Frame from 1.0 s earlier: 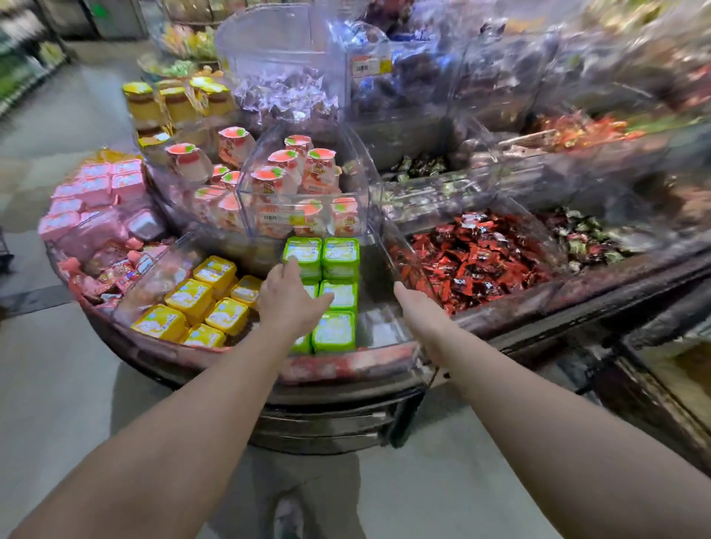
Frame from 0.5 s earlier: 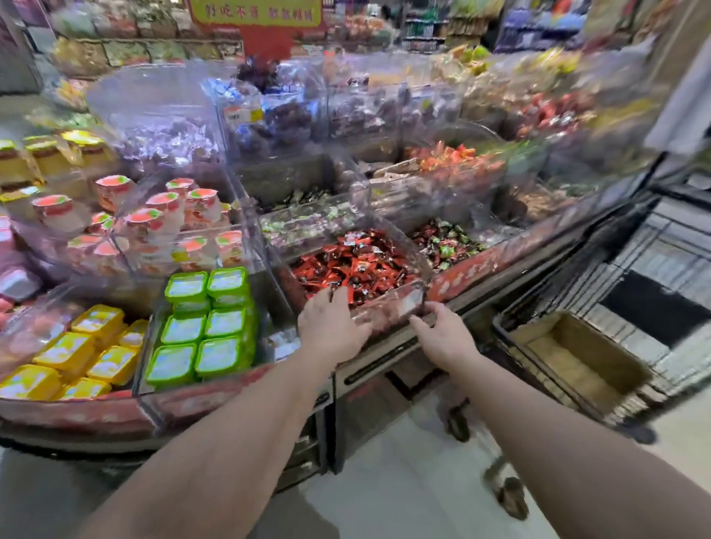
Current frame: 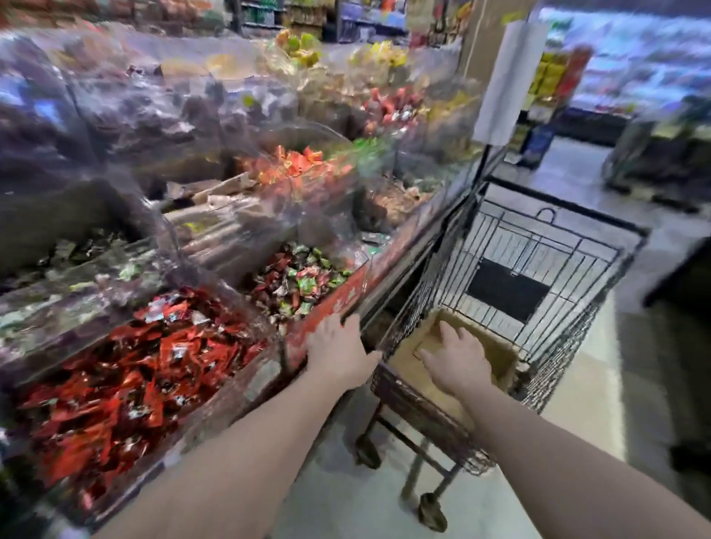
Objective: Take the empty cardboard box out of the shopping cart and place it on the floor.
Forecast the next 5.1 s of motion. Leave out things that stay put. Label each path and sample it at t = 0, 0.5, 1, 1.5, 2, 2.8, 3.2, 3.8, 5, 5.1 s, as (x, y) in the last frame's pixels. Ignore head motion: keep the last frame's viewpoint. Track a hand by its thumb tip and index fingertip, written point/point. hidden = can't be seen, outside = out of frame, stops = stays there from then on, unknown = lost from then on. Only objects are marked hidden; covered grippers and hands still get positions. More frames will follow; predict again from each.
empty brown cardboard box: (450, 365) (450, 365) (450, 365) (457, 359) (482, 334) outside outside hidden hidden hidden
left hand: (381, 348)/(354, 314) (412, 320)/(388, 299) (442, 357)/(405, 352) (439, 394)/(406, 401) (452, 375)/(430, 363) outside unknown
right hand: (423, 345)/(444, 319) (456, 320)/(473, 302) (476, 323)/(477, 306) (475, 335)/(471, 327) (504, 303)/(499, 301) (456, 374)/(442, 372) outside unknown

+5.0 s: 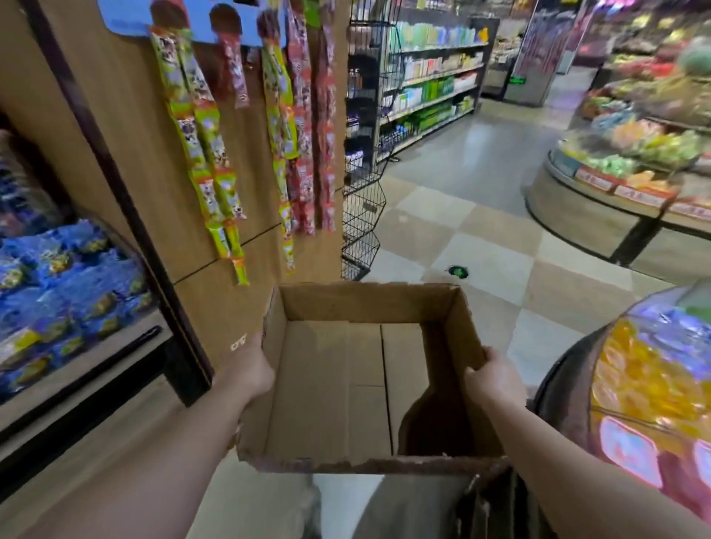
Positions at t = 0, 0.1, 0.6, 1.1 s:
empty brown cardboard box: (367, 380) (372, 345) (390, 274) (395, 244)
left hand: (266, 362)/(260, 325) (282, 335)/(278, 306) (335, 281)/(319, 271) (357, 263)/(333, 259)
right hand: (469, 365)/(479, 349) (460, 335)/(472, 322) (444, 262)/(449, 256) (427, 228)/(427, 224)

